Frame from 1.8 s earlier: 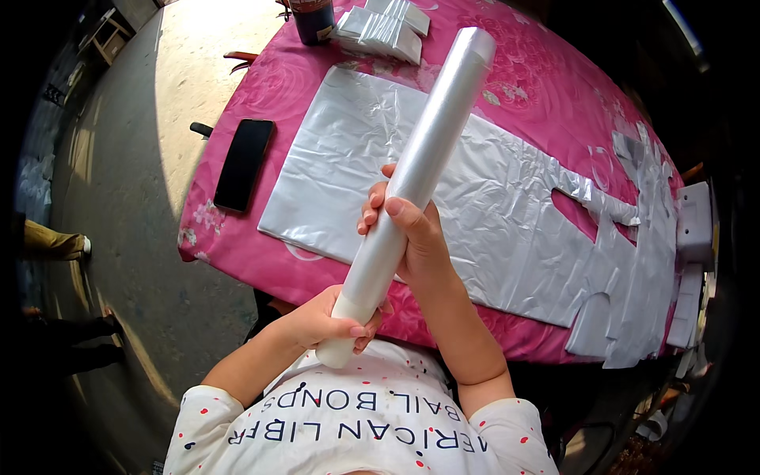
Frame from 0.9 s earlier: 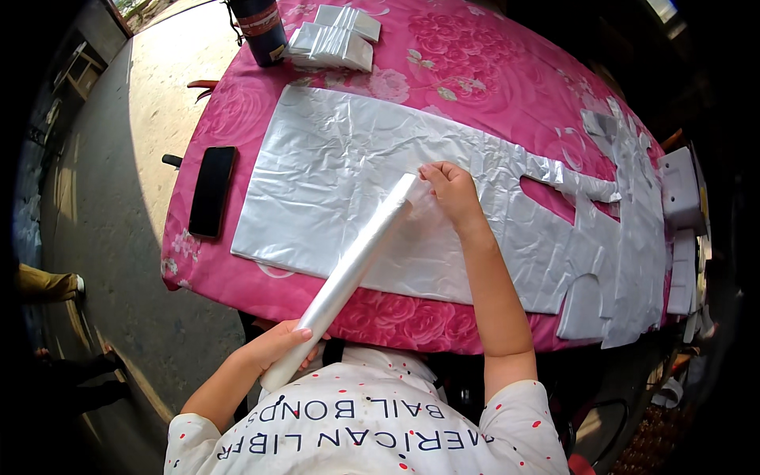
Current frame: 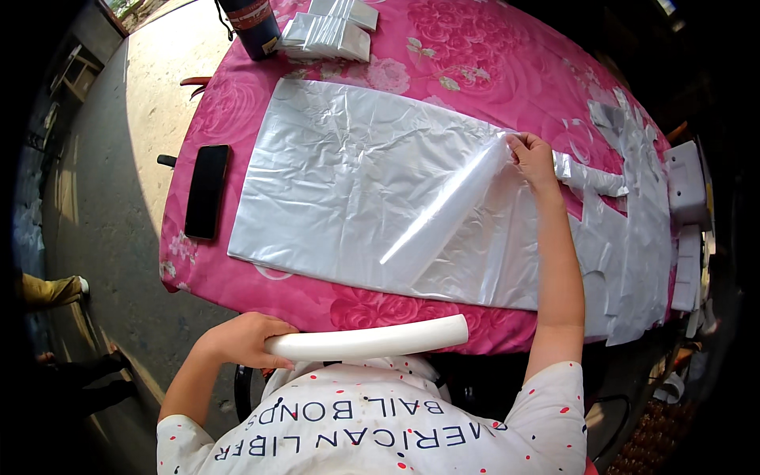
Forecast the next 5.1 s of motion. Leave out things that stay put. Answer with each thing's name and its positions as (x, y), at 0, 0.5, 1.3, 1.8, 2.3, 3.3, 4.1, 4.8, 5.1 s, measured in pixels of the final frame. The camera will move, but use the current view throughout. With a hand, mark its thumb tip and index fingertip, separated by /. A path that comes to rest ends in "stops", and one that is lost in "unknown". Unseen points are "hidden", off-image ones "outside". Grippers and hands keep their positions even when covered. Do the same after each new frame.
white plastic pipe: (368, 342) (406, 234) (515, 190) (429, 183) (435, 146) stops
translucent plastic bag: (448, 211) (419, 196) (418, 205) (403, 224) (404, 235) (412, 213) (412, 211) (410, 229) (409, 224)
left hand: (291, 371)/(295, 341) (399, 327)/(410, 281) (403, 333)/(415, 282) (407, 345)/(415, 301) (386, 334)/(396, 324) (392, 263)/(384, 208) (387, 245)/(400, 218) (381, 254)/(383, 218) (387, 235)/(371, 194)
right hand: (506, 136)/(506, 141) (441, 127)/(443, 131) (514, 204)/(525, 175) (439, 197)/(430, 170) (423, 285)/(395, 269) (421, 233)/(419, 241) (437, 233)/(417, 210) (425, 240)/(422, 240) (423, 230)/(424, 233)

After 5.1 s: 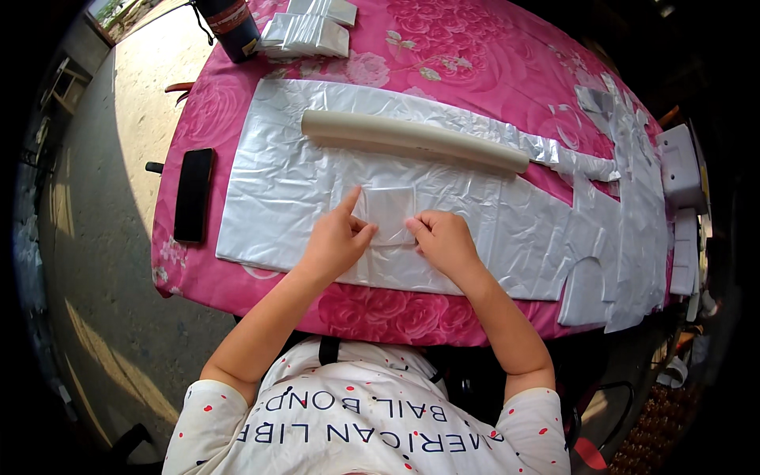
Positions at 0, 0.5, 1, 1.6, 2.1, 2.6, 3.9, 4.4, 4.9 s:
white plastic pipe: (416, 138) (416, 138) (416, 138) (416, 138) (416, 138) (416, 138) (479, 236) (488, 236) (479, 237)
translucent plastic bag: (391, 216) (395, 208) (397, 213) (354, 240) (320, 325) (440, 66) stops
translucent plastic bag: hidden hidden hidden hidden hidden hidden (596, 247) (574, 263) (410, 211)
left hand: (373, 229)/(356, 188) (417, 254)/(410, 200) (421, 257)/(393, 187) (315, 344)/(322, 338) (316, 341)/(316, 323) (333, 318)/(337, 292) (482, 316)/(491, 258) (504, 297)/(500, 255) (312, 204)/(314, 210)
right hand: (409, 222)/(411, 225) (411, 212)/(414, 228) (411, 237)/(423, 229) (323, 266)/(333, 210) (324, 320)/(320, 315) (454, 67)/(461, 66) (599, 265)/(605, 257) (513, 276)/(524, 271) (450, 325)/(477, 320)

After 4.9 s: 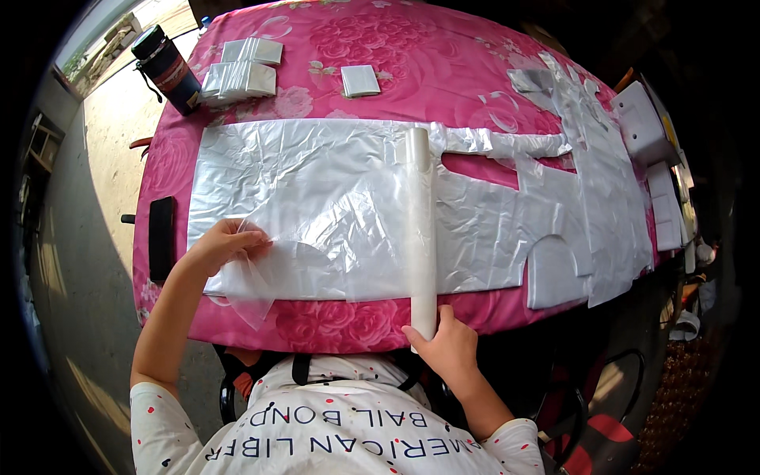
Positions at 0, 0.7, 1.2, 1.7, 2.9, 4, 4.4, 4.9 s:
white plastic pipe: (422, 237) (428, 241) (424, 244) (422, 243) (427, 243) (281, 231) (225, 229) (257, 218)
translucent plastic bag: (350, 226) (338, 221) (354, 216) (363, 198) (339, 199) (261, 225) (213, 207) (238, 193)
left hand: (259, 234)/(263, 239) (409, 248)/(414, 210) (407, 250)/(406, 212) (405, 250)/(403, 214) (407, 177)/(404, 152) (201, 308)/(203, 293) (243, 329)/(204, 298) (249, 339)/(272, 307)
right hand: (409, 328)/(437, 319) (417, 328)/(436, 323) (420, 228)/(435, 244) (519, 124)/(510, 113) (401, 240)/(399, 204) (283, 265)/(262, 236) (191, 236)/(181, 205) (215, 205)/(229, 186)

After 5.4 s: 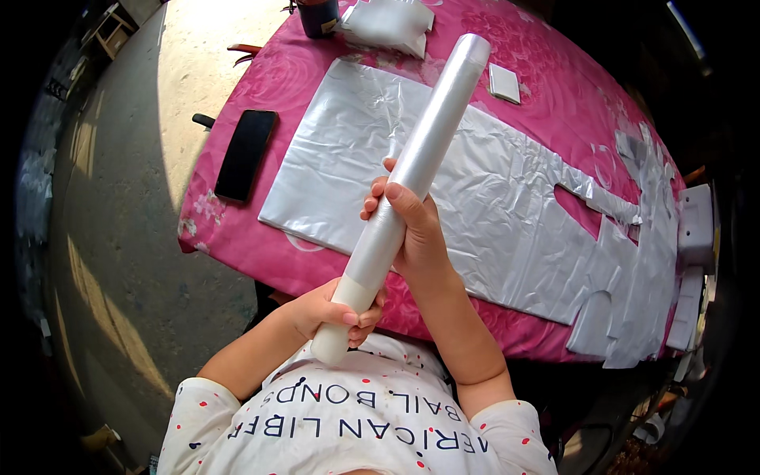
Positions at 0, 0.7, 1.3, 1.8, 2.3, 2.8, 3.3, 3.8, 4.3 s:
white plastic pipe: (401, 196) (360, 272) (358, 276) (332, 315) (418, 257) (442, 237) (483, 221) (442, 265) (460, 147)
translucent plastic bag: (413, 170) (380, 246) (378, 256) (484, 214) (445, 208) (450, 200) (437, 206) (431, 216) (424, 233)
left hand: (354, 321)/(381, 302) (328, 314)/(338, 328) (319, 325)/(337, 332) (289, 339)/(300, 344) (396, 266)/(403, 235) (411, 324)/(432, 268) (417, 336)/(434, 281) (407, 341)/(434, 299) (391, 332)/(413, 318)
right hand: (393, 184)/(388, 161) (476, 156)/(475, 152) (437, 189)/(434, 197) (550, 164)/(546, 170) (496, 142)/(493, 146) (495, 136)/(496, 128) (491, 243)/(499, 206) (458, 275)/(445, 246) (464, 201)/(454, 172)

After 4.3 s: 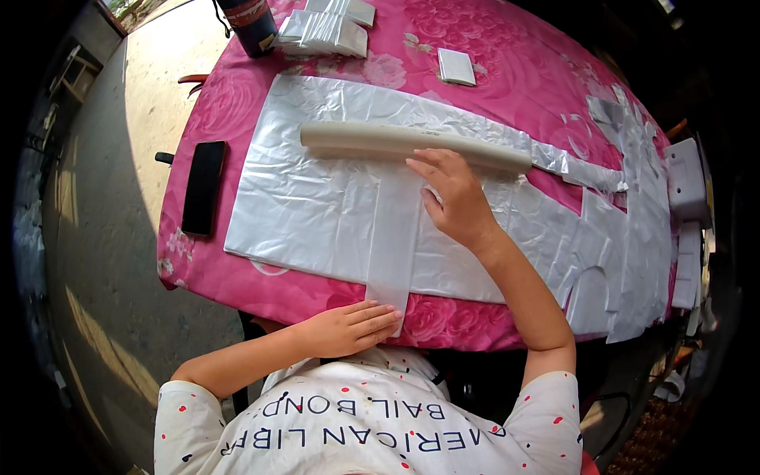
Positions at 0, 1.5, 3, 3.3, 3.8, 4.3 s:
translucent plastic bag: (393, 237) (399, 212) (396, 228) (394, 223) stops
left hand: (374, 342)/(393, 326) (396, 283)/(397, 232) (375, 243)/(370, 209) (376, 233)/(357, 189) (377, 235)/(360, 189) (423, 263)/(396, 197)
right hand: (427, 199)/(410, 172) (410, 240)/(418, 228) (409, 233)/(415, 244) (405, 221)/(418, 243) (406, 219)/(417, 239) (406, 219)/(415, 238)

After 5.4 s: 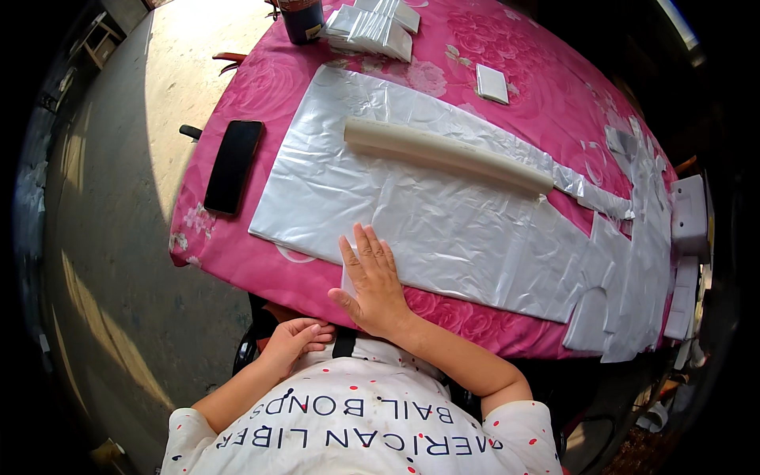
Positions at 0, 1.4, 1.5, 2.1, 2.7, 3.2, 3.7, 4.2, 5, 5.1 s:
white plastic pipe: (451, 154) (451, 154) (451, 154) (498, 236) (523, 246) (520, 254) (522, 254) (523, 255) (506, 259) (505, 261)
translucent plastic bag: (362, 267) (500, 90) stops
translucent plastic bag: hidden hidden hidden hidden (604, 280) (600, 287) (599, 283) (573, 279) (451, 213) (444, 209)
left hand: (321, 329)/(328, 325) (331, 310)/(337, 288) (336, 310)/(343, 287) (451, 293)/(473, 248) (505, 300)/(522, 254) (508, 310)/(528, 264) unknown
right hand: (327, 293)/(343, 238) (508, 99)/(520, 101) (503, 120)/(510, 113) (473, 299)/(492, 272) (600, 296)/(608, 288) (609, 296)/(610, 294) (605, 312)/(609, 310) (493, 299)/(503, 289) (465, 349)/(483, 345) (465, 351)/(480, 348)

